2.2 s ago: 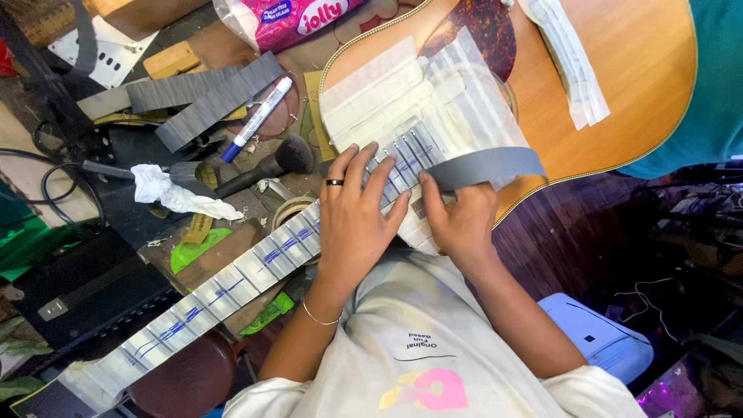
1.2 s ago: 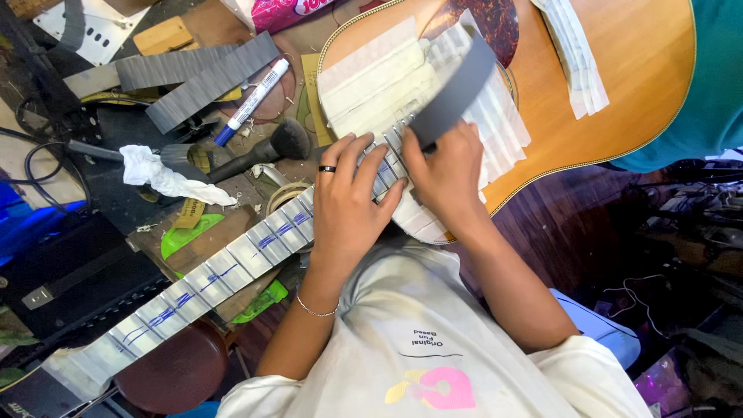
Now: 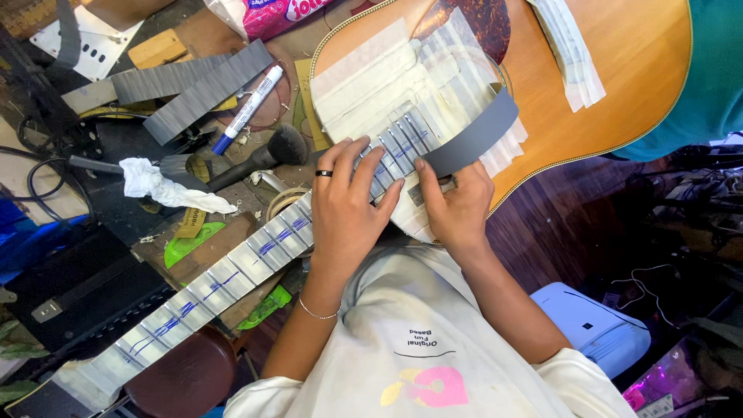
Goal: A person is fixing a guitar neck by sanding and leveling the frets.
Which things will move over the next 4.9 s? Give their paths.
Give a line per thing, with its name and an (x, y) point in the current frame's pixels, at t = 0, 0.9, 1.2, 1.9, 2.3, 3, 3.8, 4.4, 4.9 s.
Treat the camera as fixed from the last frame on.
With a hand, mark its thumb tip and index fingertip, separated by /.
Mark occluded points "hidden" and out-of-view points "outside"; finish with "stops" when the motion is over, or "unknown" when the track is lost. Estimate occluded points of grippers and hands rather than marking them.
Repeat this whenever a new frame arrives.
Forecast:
grey sandpaper strip with yellow backing: (481, 134) (457, 102) (477, 128) (476, 129) (472, 122) (447, 84) (487, 152) (447, 86) (468, 116)
right hand: (421, 161)/(432, 171) (402, 136)/(421, 147) (415, 162)/(433, 169) (416, 156)/(435, 169) (411, 154)/(432, 171) (395, 131)/(418, 150) (417, 165)/(438, 175) (394, 135)/(420, 152) (407, 153)/(430, 169)

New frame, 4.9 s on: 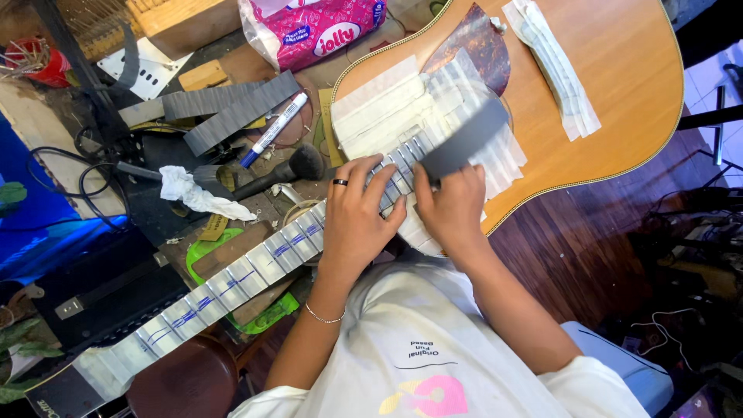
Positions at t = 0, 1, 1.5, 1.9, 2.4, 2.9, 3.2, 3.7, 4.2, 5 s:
grey sandpaper strip with yellow backing: (467, 138) (491, 168) (460, 123) (434, 119) (492, 171) (446, 114) (484, 167) (454, 124) (410, 85) (468, 157)
right hand: (411, 169)/(432, 185) (429, 179)/(437, 175) (422, 166)/(429, 171) (414, 162)/(426, 166) (419, 175)/(433, 179) (406, 158)/(428, 173) (417, 175)/(441, 200) (411, 162)/(425, 167) (406, 148)/(416, 150) (435, 189)/(446, 204)

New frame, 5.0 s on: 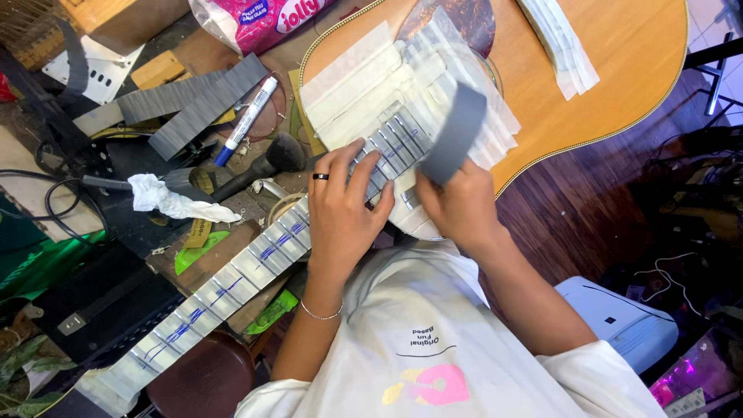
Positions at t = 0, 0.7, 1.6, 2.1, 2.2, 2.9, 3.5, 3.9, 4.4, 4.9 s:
grey sandpaper strip with yellow backing: (456, 132) (499, 148) (457, 126) (409, 68) (416, 68) (408, 70) (484, 121) (492, 156) (477, 150) (453, 135)
right hand: (423, 171)/(437, 187) (412, 165)/(424, 166) (403, 151)/(421, 153) (391, 135)/(402, 133) (399, 140)/(404, 132) (389, 130)/(406, 136) (412, 156)/(419, 158) (412, 162)/(419, 161) (398, 156)/(416, 166) (395, 152)/(417, 173)

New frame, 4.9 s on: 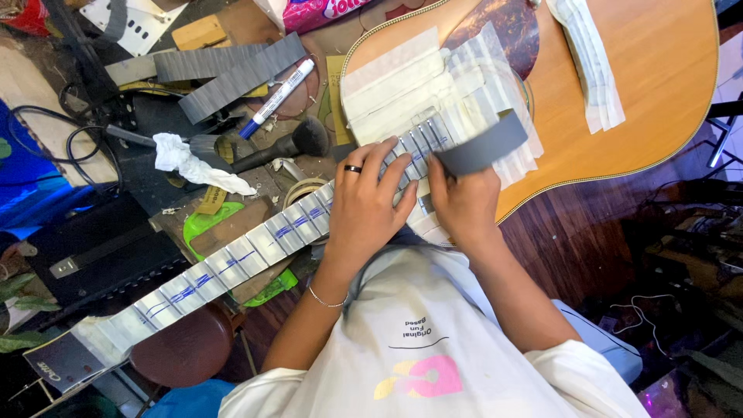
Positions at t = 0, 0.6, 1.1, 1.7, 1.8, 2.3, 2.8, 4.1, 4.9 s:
grey sandpaper strip with yellow backing: (485, 146) (476, 101) (519, 150) (511, 171) (513, 167) (529, 171) (504, 183) (469, 80) (488, 143)
right hand: (425, 153)/(443, 176) (426, 149)/(442, 159) (427, 163)/(450, 194) (449, 168)/(458, 170) (443, 165)/(451, 168) (440, 163)/(451, 167) (438, 175)/(443, 175) (416, 128)/(435, 137) (427, 152)/(438, 158)

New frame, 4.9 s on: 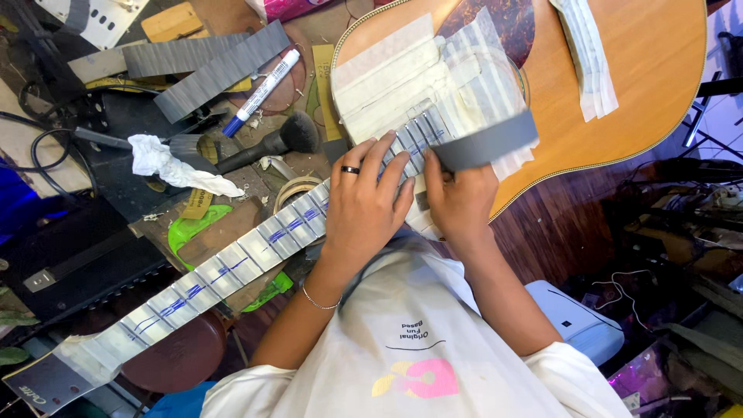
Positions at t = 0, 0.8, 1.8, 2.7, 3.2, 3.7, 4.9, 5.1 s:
grey sandpaper strip with yellow backing: (489, 142) (510, 160) (533, 248) (584, 277) (614, 306) (599, 288) (587, 291) (567, 298)
left hand: (410, 177)/(406, 154) (410, 176)/(404, 156) (465, 259)/(452, 243) (525, 269)/(509, 253) (551, 264)/(545, 250) (542, 274)/(533, 257) (447, 285)/(438, 257) (452, 285)/(446, 263)
right hand: (426, 152)/(437, 157) (442, 179)/(462, 197) (478, 277)/(481, 248) (524, 282)/(532, 267) (554, 267)/(565, 257) (529, 259)/(540, 251) (462, 264)/(455, 261) (455, 264)/(450, 259)

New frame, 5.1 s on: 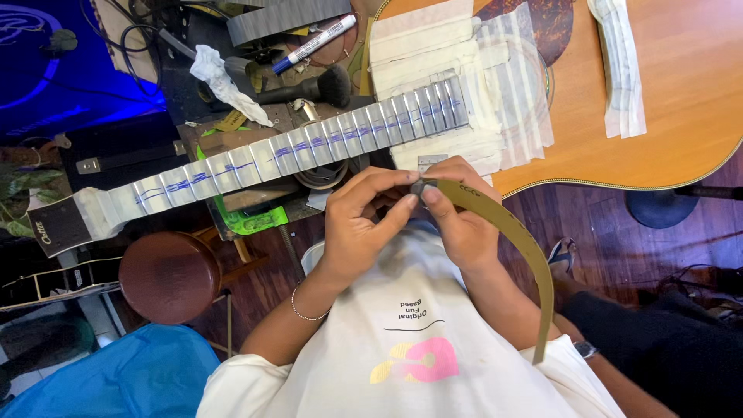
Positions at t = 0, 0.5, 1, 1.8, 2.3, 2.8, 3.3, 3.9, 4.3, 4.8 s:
grey sandpaper strip with yellow backing: (522, 238) (588, 203) (590, 211) (569, 219) (527, 189) (519, 184) (441, 167) (414, 148) (421, 158) (412, 147)
left hand: (414, 196)/(414, 174) (444, 210)/(440, 185) (460, 214)/(451, 184) (459, 211)/(442, 180) (411, 142)/(411, 130) (429, 147)/(428, 110) (385, 101)/(386, 80) (391, 93)/(390, 77) (390, 96)/(388, 80) (388, 99)/(387, 86)
right hand: (424, 185)/(422, 183) (446, 192)/(448, 191) (464, 199)/(463, 197) (459, 202)/(462, 191) (457, 152)/(462, 150) (436, 143)/(440, 143) (437, 112)/(443, 108) (430, 99)/(436, 99) (433, 109)/(434, 113) (433, 106)/(432, 110)

